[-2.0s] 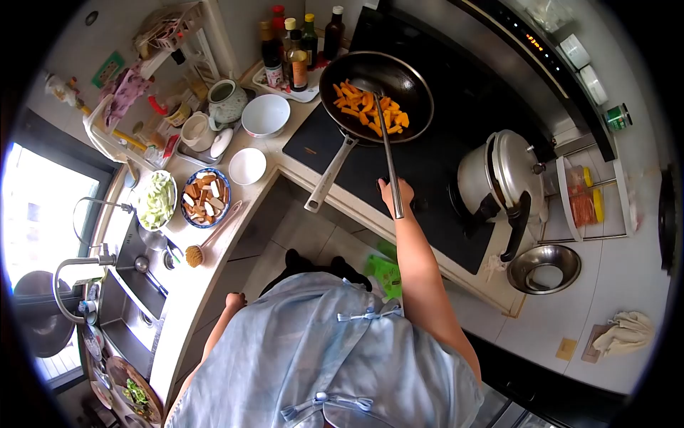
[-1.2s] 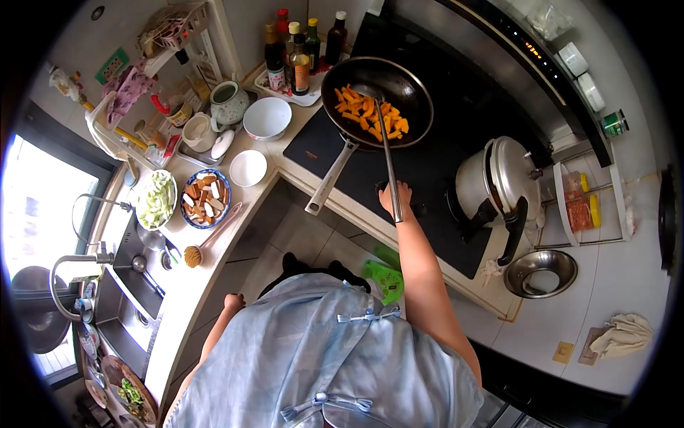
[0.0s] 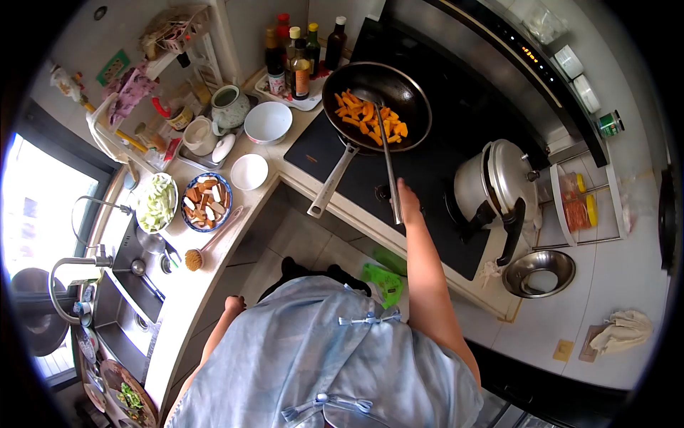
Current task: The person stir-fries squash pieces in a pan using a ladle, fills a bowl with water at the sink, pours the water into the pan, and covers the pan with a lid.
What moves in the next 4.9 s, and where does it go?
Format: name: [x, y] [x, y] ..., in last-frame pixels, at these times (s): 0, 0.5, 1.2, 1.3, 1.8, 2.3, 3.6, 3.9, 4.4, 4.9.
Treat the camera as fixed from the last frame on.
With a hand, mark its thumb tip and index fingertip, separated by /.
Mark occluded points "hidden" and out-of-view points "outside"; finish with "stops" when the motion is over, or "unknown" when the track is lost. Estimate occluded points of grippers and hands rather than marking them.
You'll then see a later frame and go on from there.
long steel ladle: [386, 149] [387, 144] [401, 155] [401, 141] [388, 141] [428, 156] [397, 159] [412, 149] [412, 141] [394, 139]
right hand: [393, 191]/[401, 182] [395, 196]/[400, 171] [407, 204]/[407, 207] [411, 198]/[410, 200] [402, 184]/[403, 183] [471, 215]/[471, 198] [433, 220]/[435, 222] [426, 201]/[429, 205] [417, 189]/[419, 195] [430, 187]/[431, 168]

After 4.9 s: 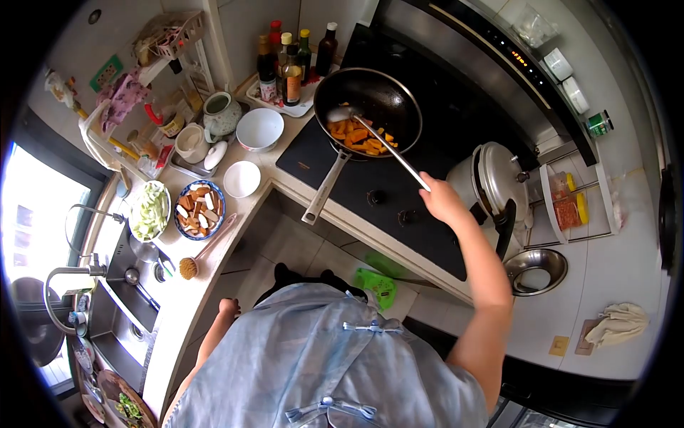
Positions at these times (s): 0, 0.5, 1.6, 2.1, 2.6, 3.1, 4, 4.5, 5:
long steel ladle: [386, 146] [427, 161] [398, 147] [387, 148] [426, 153] [413, 172] [421, 171] [420, 146] [381, 167]
orange squash pieces: [358, 136] [368, 132] [358, 127] [360, 134] [370, 132] [362, 133] [369, 120] [367, 115] [366, 130]
right hand: [422, 192]/[422, 173] [440, 208]/[442, 212] [411, 190]/[415, 196] [418, 189]/[419, 179] [433, 194]/[434, 198] [451, 224]/[450, 227] [465, 220]/[461, 218] [419, 181]/[419, 180] [409, 217]/[407, 221]

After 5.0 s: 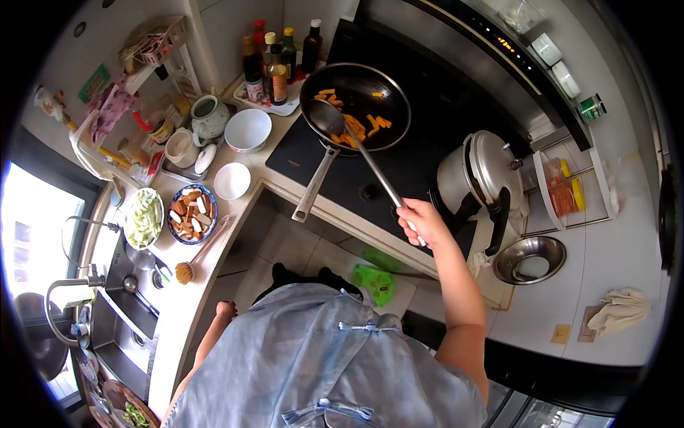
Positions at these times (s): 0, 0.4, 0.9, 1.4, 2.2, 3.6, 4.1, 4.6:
long steel ladle: [369, 160] [406, 132] [391, 131] [409, 144] [389, 160] [413, 148] [371, 153] [404, 146]
right hand: [399, 210]/[398, 214] [401, 168]/[401, 172] [392, 164]/[393, 171] [441, 193]/[444, 173] [423, 213]/[426, 217] [429, 189]/[427, 192] [399, 206]/[398, 209] [402, 190]/[400, 193]

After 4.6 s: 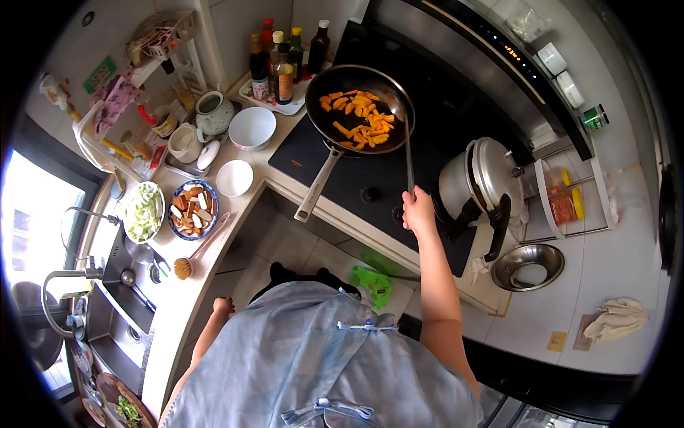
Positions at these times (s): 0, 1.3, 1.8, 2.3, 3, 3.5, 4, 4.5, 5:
long steel ladle: [408, 150] [411, 165] [393, 164] [393, 160] [413, 136] [373, 159] [402, 152] [384, 131] [420, 145]
orange squash pieces: [362, 117] [357, 130] [348, 125] [362, 120] [362, 114] [366, 121] [365, 117] [351, 120] [358, 130]
right hand: [404, 193]/[403, 196] [426, 211]/[426, 215] [426, 215]/[430, 221] [421, 206]/[423, 212] [421, 176]/[420, 177] [405, 212]/[402, 217] [399, 191]/[399, 196] [391, 164]/[391, 172] [444, 199]/[448, 189]

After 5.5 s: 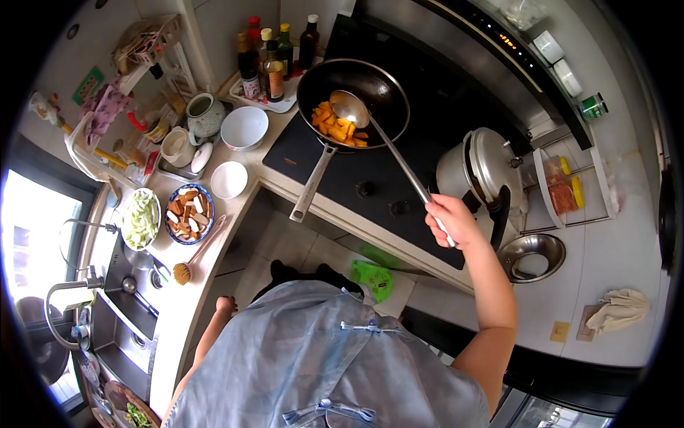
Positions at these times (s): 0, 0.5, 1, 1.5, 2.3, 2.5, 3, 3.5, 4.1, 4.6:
long steel ladle: [392, 150] [398, 149] [409, 130] [367, 158] [407, 135] [386, 130] [371, 137] [421, 146] [386, 163] [380, 130]
orange squash pieces: [337, 125] [350, 111] [349, 106] [354, 110] [341, 114] [340, 113] [336, 117] [352, 126] [340, 122] [345, 110]
right hand: [427, 205]/[428, 212] [437, 200]/[438, 206] [417, 171]/[417, 174] [405, 210]/[406, 218] [399, 176]/[398, 181] [394, 171]/[392, 177] [387, 172]/[388, 175] [432, 194]/[433, 187] [426, 213]/[427, 218] [390, 172]/[391, 178]

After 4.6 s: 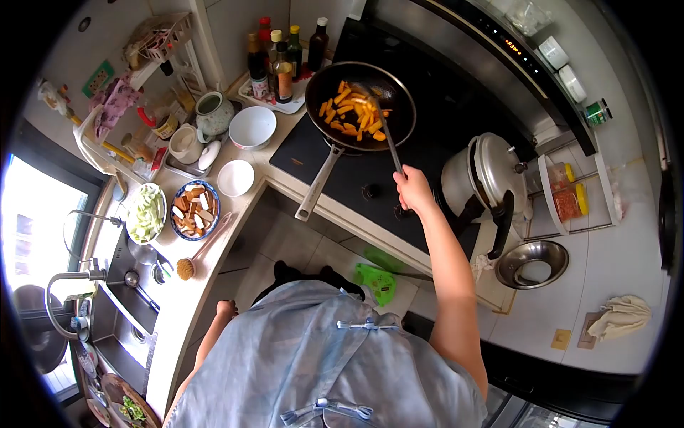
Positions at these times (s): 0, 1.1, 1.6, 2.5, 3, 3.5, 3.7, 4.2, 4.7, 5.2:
long steel ladle: [387, 133] [401, 131] [403, 151] [392, 164] [389, 145] [392, 138] [388, 130] [387, 152] stops
orange squash pieces: [353, 112] [350, 120] [357, 131] [353, 124] stops
right hand: [396, 174]/[397, 181] [398, 165]/[397, 172] [442, 199]/[443, 184] [426, 214]/[427, 221] [400, 190]/[399, 195] [401, 182]/[400, 187] [393, 171]/[393, 177] [401, 202]/[396, 202] [397, 202]/[394, 205] [392, 193]/[388, 193]

